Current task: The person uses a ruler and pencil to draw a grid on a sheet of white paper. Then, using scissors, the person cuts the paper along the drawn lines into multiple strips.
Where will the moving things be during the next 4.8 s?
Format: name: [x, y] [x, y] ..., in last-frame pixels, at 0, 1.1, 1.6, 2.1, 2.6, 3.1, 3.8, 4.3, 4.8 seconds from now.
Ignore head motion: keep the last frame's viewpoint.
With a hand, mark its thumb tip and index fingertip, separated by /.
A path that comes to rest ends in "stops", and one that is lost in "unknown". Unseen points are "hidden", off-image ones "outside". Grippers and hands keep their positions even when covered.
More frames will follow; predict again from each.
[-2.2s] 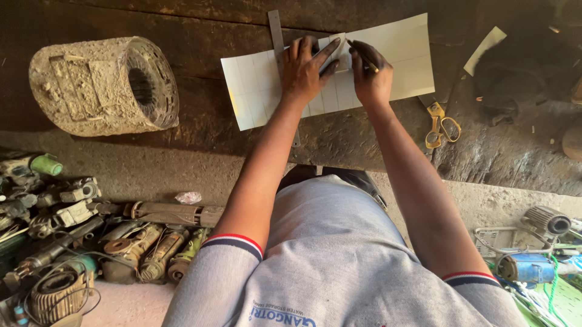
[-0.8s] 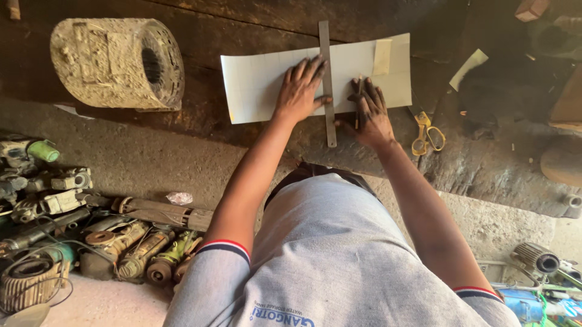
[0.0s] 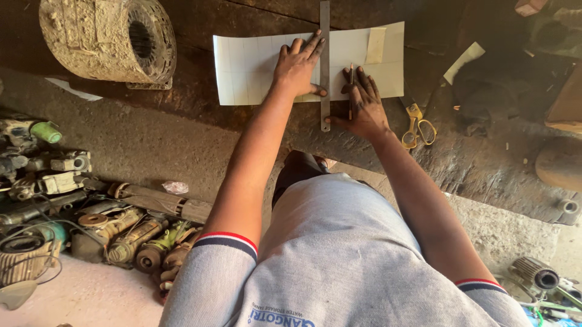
steel ruler: [325, 65] [324, 64] [324, 62] [326, 66] [281, 72] [279, 67] stops
pencil: [351, 92] [337, 93] [335, 42] [372, 63] [343, 129] [363, 125] [362, 125] [350, 105] [358, 102]
small rectangular paper template: [376, 45] [376, 45] [376, 45] [375, 39] [337, 108] [336, 107] [336, 106] [337, 105] [337, 102]
left hand: [321, 99]/[320, 38] [317, 105]/[318, 38] [315, 103]/[317, 39] [319, 106]/[320, 41] [312, 98]/[314, 89] [332, 114]/[335, 94] [333, 113]/[336, 93] [333, 113]/[338, 91] [334, 110]/[337, 88]
right hand: [328, 121]/[346, 88] [332, 100]/[329, 77] [330, 52]/[328, 27] [365, 74]/[366, 56] [338, 135]/[336, 115] [357, 130]/[359, 116] [356, 122]/[355, 113] [346, 107]/[346, 99] [352, 100]/[353, 94]

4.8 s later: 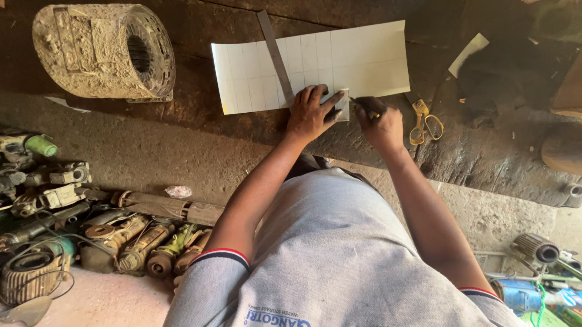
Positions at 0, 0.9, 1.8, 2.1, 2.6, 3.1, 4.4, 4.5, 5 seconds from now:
steel ruler: [279, 71] [279, 71] [279, 71] [279, 71] [318, 92] [340, 80] stops
pencil: [365, 107] [369, 84] [358, 37] [354, 57] [371, 98] [374, 97] [374, 95] [375, 96] [373, 102]
small rectangular paper template: [342, 105] [336, 42] [339, 42] [343, 35] [410, 48] stops
left hand: [339, 115]/[342, 92] [332, 51]/[334, 28] [335, 50]/[336, 25] [322, 50]/[327, 25] [330, 108]/[328, 72] [343, 101]/[335, 51] [339, 113]/[336, 51] stops
right hand: [359, 105]/[359, 99] [367, 83]/[366, 76] [354, 37]/[351, 27] [350, 65]/[345, 48] [360, 107]/[363, 96] [348, 127]/[367, 95] [348, 126]/[366, 93] [348, 126]/[366, 93] [354, 120]/[365, 94]

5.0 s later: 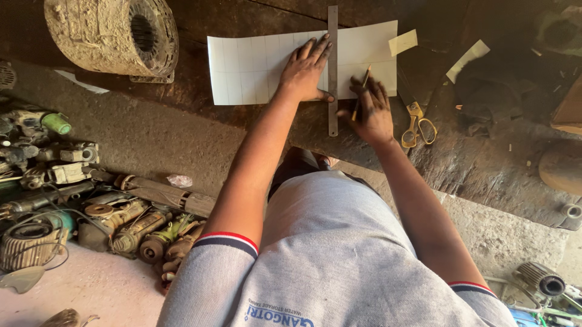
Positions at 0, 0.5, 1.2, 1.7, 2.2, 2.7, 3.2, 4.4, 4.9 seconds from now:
steel ruler: [333, 71] [329, 71] [329, 70] [330, 73] [308, 63] stops
pencil: [361, 94] [348, 93] [345, 93] [346, 113] [347, 134] [363, 125] [361, 125] [364, 95] [363, 88]
small rectangular paper template: [403, 43] [403, 43] [403, 43] [400, 44] [337, 108] [337, 107] [336, 106] [340, 54] [339, 45]
left hand: [330, 105]/[327, 42] [325, 105]/[325, 43] [323, 106]/[325, 45] [327, 105]/[324, 47] [313, 89]/[321, 76] [330, 112]/[338, 95] [331, 109]/[339, 93] [333, 60]/[344, 38] [331, 49]/[342, 27]
right hand: [341, 112]/[354, 85] [345, 95]/[342, 82] [338, 92]/[344, 83] [377, 76]/[380, 61] [344, 143]/[337, 130] [356, 130]/[356, 116] [355, 122]/[354, 113] [360, 93]/[360, 83] [360, 87]/[360, 77]

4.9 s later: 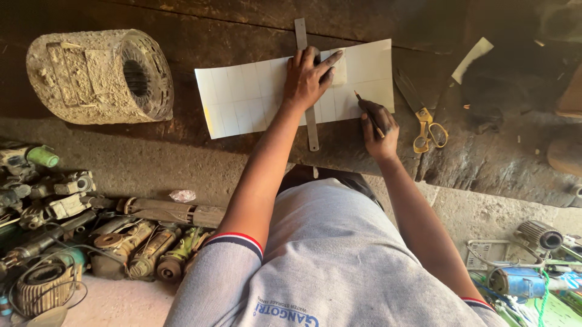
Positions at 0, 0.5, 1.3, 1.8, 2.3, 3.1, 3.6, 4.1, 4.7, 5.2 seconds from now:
steel ruler: [306, 84] [306, 84] [306, 84] [336, 102] [340, 95] [339, 93] [339, 94] [338, 90] stops
pencil: [369, 114] [363, 70] [356, 88] [370, 127] [369, 129] [368, 126] [368, 128] [360, 123] [348, 80] [364, 127]
small rectangular paper template: [338, 67] [340, 65] [345, 61] [372, 80] stops
left hand: [330, 73]/[341, 52] [331, 70]/[342, 50] [329, 69]/[336, 46] [337, 115]/[334, 81] [339, 124]/[333, 70] [337, 125]/[333, 70] stops
right hand: [366, 114]/[364, 103] [358, 68]/[357, 58] [353, 92]/[348, 75] [353, 143]/[362, 119] [347, 150]/[362, 118] [346, 149]/[361, 118] [348, 148]/[361, 118] [359, 133]/[355, 110] [343, 90]/[342, 71] [363, 134]/[357, 116]

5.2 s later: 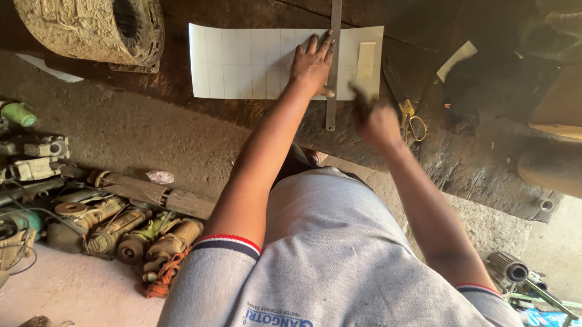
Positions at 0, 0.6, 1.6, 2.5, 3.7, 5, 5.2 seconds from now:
steel ruler: [334, 64] [306, 66] [303, 61] [303, 61] [303, 61] [321, 74] [346, 74]
pencil: [358, 98] [353, 119] [376, 131] [376, 100] [378, 74] [369, 111] [373, 113]
small rectangular paper template: [366, 60] [346, 107] [344, 107] [343, 105] [349, 44] [403, 61] [403, 61]
left hand: [328, 98]/[331, 41] [319, 96]/[329, 82] [340, 117]/[347, 98] [339, 116]/[347, 93] [344, 49]/[350, 27] [322, 92]/[318, 58] [346, 96]/[345, 57]
right hand: [356, 106]/[352, 87] [349, 134]/[348, 123] [370, 125]/[369, 118] [370, 96]/[371, 89] [372, 68]/[372, 60] [363, 116]/[362, 104] [359, 119]/[367, 101]

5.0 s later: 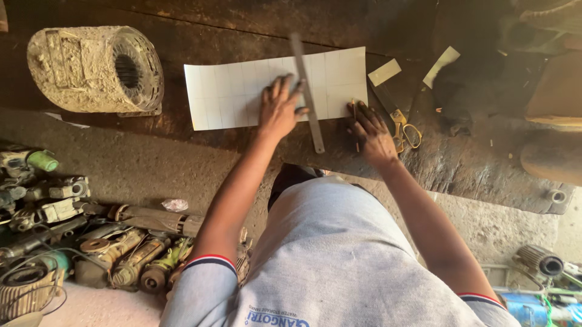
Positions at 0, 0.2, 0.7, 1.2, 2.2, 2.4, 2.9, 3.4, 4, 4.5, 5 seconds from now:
steel ruler: [307, 94] [331, 91] [336, 85] [336, 86] [333, 85] [333, 84] [330, 84] [332, 87] [289, 99] [283, 98] [283, 98]
pencil: [356, 124] [359, 124] [360, 122] [361, 123] [359, 121] [354, 109] [344, 70] [367, 129] [366, 128] [350, 149] [373, 154]
small rectangular paper template: [384, 72] [384, 72] [384, 72] [384, 72] [384, 72] [384, 72] [384, 72] [384, 72] [358, 98] [337, 128] [337, 128]
left hand: [309, 111]/[301, 80] [332, 112]/[327, 76] [335, 113]/[330, 66] [334, 114]/[329, 67] [331, 121]/[328, 68] [329, 120]/[327, 68] [329, 121]/[326, 69] [329, 121]/[328, 71] [316, 125]/[322, 105] [329, 140]/[337, 122] [336, 136]/[336, 116]
right hand: [350, 128]/[348, 117] [347, 132]/[352, 114] [343, 136]/[354, 116] [342, 136]/[353, 115] [353, 121]/[352, 100] [349, 107]/[343, 100] [337, 71]/[336, 57] [362, 129]/[357, 110] [364, 123]/[364, 122] [343, 155]/[341, 141] [369, 149]/[365, 134]

